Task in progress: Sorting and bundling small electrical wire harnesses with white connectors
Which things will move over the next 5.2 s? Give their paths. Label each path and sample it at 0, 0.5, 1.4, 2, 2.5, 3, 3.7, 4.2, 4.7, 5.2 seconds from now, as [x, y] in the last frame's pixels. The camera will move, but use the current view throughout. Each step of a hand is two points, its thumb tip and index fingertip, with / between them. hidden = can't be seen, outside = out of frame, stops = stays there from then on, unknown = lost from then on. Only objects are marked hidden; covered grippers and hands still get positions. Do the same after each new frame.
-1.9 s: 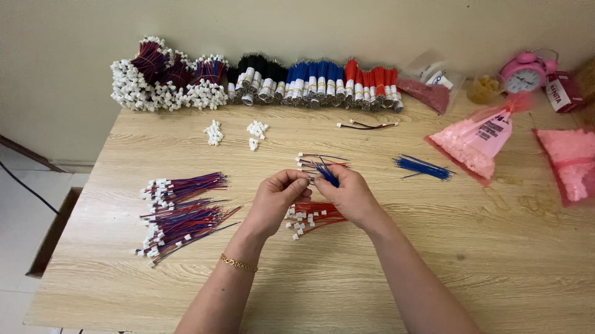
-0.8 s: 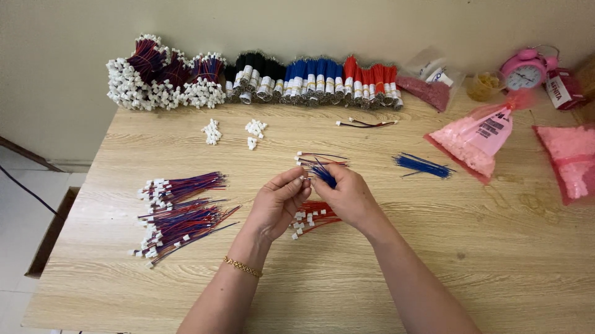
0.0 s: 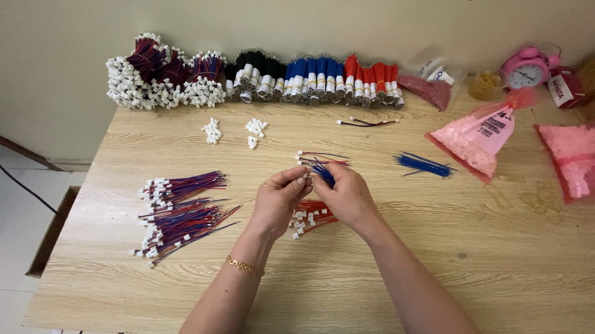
bunch of blue wires: [324, 174] [323, 173] [330, 165] [321, 177] [327, 181] [330, 177] [326, 178] [322, 176] [345, 155] [326, 177]
red wire with white connector: hidden hidden hidden [306, 193] [313, 183] [312, 180] [310, 179] [311, 180] [315, 176] hidden
left hand: [303, 180]/[304, 170] [305, 182]/[306, 173] [289, 198]/[289, 190] [293, 196]/[297, 187] [305, 182]/[306, 180] [299, 175]/[307, 175] [298, 174]/[306, 176] [304, 177]/[310, 180] [297, 200]/[293, 182] [297, 192]/[297, 187]
right hand: [312, 178]/[317, 181] [313, 181]/[321, 184] [328, 169]/[324, 172] [317, 181]/[316, 183] [319, 184]/[317, 187] [318, 178]/[316, 179] [314, 182]/[315, 181] [312, 182]/[314, 182] [341, 158]/[336, 165] [320, 183]/[316, 182]

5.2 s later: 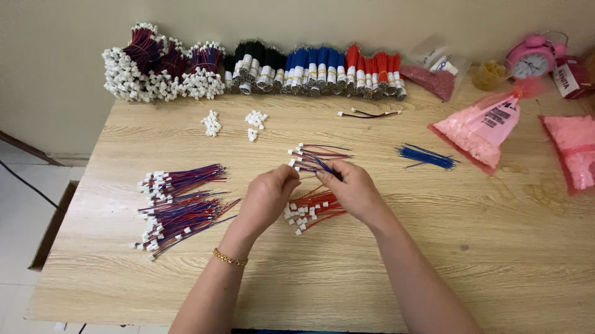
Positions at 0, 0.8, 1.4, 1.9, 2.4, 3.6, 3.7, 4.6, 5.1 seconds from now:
bunch of blue wires: [327, 169] [334, 165] [330, 166] [326, 169] [324, 170] [326, 171] [322, 169] [312, 192] [323, 168]
red wire with white connector: hidden hidden hidden hidden hidden [305, 193] [306, 192] [297, 188] [269, 168]
left hand: [298, 185]/[298, 179] [307, 172]/[308, 170] [303, 172]/[306, 164] [305, 174]/[307, 166] [310, 177]/[310, 170] [289, 202]/[292, 196] [291, 196]/[294, 188] [291, 184]/[291, 171] [254, 168]/[253, 158]
right hand: [321, 175]/[318, 174] [322, 169]/[321, 169] [320, 169]/[321, 169] [319, 173]/[321, 171] [319, 174]/[321, 172] [317, 174]/[315, 172] [318, 171]/[314, 172] [302, 197]/[304, 201] [322, 172]/[316, 175]

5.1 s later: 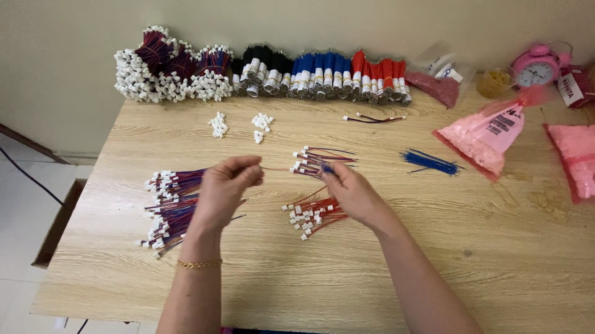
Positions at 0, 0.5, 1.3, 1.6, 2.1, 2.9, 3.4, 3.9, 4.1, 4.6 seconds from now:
bunch of blue wires: [328, 171] [327, 179] [332, 172] [330, 173] [327, 173] [333, 170] [357, 150] [343, 171] [341, 174] [339, 180]
red wire with white connector: [274, 170] [314, 177] [313, 177] [313, 178] [314, 176] [322, 172] [316, 175] [316, 175] [316, 175] hidden
red wire with white connector: hidden hidden hidden hidden hidden hidden hidden [324, 208] [324, 197] [320, 178]
left hand: [260, 169]/[259, 159] [307, 176]/[308, 171] [300, 168]/[306, 172] [301, 167]/[306, 171] [302, 168]/[307, 170] [315, 165]/[317, 169] [323, 198]/[324, 176] [318, 217]/[316, 211] [314, 203]/[316, 197] [317, 178]/[319, 174]
right hand: [326, 174]/[321, 178] [321, 180]/[318, 186] [320, 176]/[320, 176] [317, 177]/[319, 177] [317, 178]/[322, 179] [326, 171]/[326, 174] [353, 154]/[351, 155] [334, 172]/[329, 169] [331, 173]/[327, 176] [325, 181]/[322, 179]

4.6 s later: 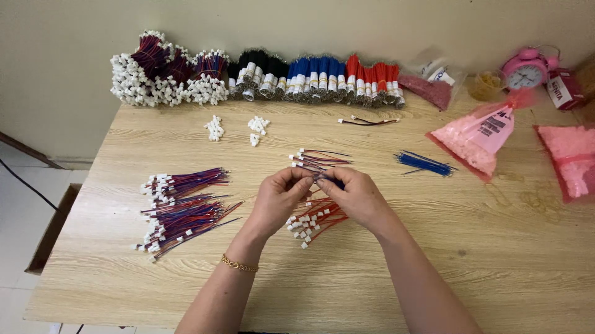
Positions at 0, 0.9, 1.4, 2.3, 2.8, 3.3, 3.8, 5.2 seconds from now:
bunch of blue wires: [335, 182] [331, 176] [328, 170] [316, 195] [328, 184] [326, 178] [324, 180] [322, 169]
pile of red wires with white connectors: [316, 218] [316, 218] [316, 218] [308, 220] [319, 234] stops
red wire with white connector: hidden hidden hidden [294, 204] [302, 189] [308, 179] [309, 179] [312, 172]
left hand: [313, 180]/[315, 176] [305, 182]/[306, 172] [307, 174]/[308, 165] [282, 210]/[282, 201] [287, 195]/[291, 186] [296, 177]/[300, 174] [299, 178]/[304, 178] [306, 171]/[311, 171]
right hand: [321, 183]/[318, 181] [320, 182]/[322, 184] [317, 165]/[316, 169] [312, 207]/[313, 205] [317, 190]/[314, 184] [315, 181]/[316, 179] [314, 182]/[315, 180] [315, 174]/[316, 175]

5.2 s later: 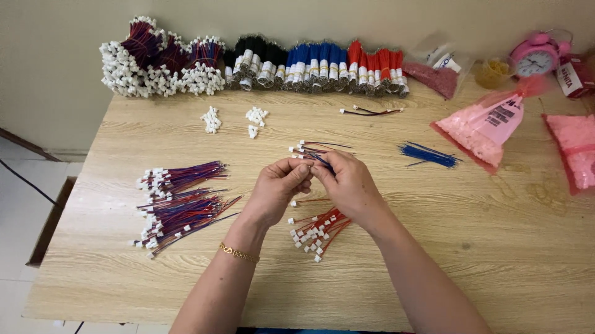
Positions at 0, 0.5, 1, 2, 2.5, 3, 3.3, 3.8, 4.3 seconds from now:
bunch of blue wires: [324, 163] [331, 151] [323, 169] [323, 167] [326, 172] [325, 174] [329, 170] [325, 173] [323, 172]
red wire with white connector: [313, 200] [319, 200] [313, 180] [312, 173] stops
left hand: [307, 165]/[312, 165] [299, 207]/[297, 193] [300, 183]/[303, 175] [305, 173]/[307, 172] [299, 169]/[306, 165] [300, 165]/[306, 175] stops
right hand: [316, 169]/[317, 170] [334, 159]/[331, 159] [321, 173]/[319, 173] [318, 175]/[317, 172] [317, 176]/[318, 174] [316, 177]/[318, 177] [319, 176]/[321, 172] [317, 176]/[321, 173] [313, 176]/[318, 175]

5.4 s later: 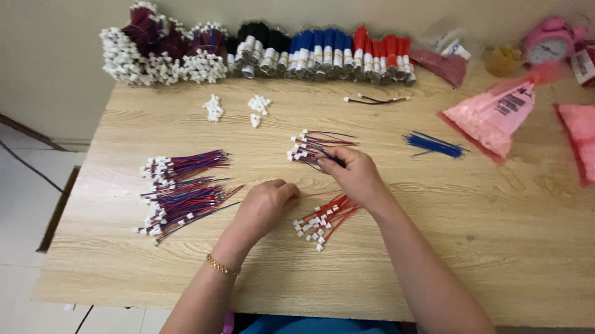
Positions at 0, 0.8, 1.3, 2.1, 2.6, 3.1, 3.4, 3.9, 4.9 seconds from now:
bunch of blue wires: [335, 160] [327, 161] [326, 161] [326, 159] [344, 133] [335, 161] [333, 165] [327, 164] [327, 162]
red wire with white connector: [313, 195] [310, 163] [311, 163] [315, 158] [314, 167] [314, 167] [314, 167] hidden hidden
red wire with white connector: hidden hidden hidden hidden hidden [331, 197] [328, 192] [317, 167] [315, 163]
left hand: [295, 202]/[295, 198] [301, 162]/[305, 155] [302, 163]/[306, 157] [307, 164]/[310, 157] [304, 186]/[311, 170] [321, 212]/[321, 205] [313, 194]/[318, 188] [310, 165]/[311, 162] [303, 158]/[309, 156]
right hand: [320, 163]/[317, 156] [319, 164]/[319, 164] [316, 166]/[318, 167] [319, 160]/[317, 167] [345, 139]/[345, 136] [330, 169]/[326, 164] [327, 170]/[325, 166] [322, 171]/[321, 170] [319, 164]/[321, 166]

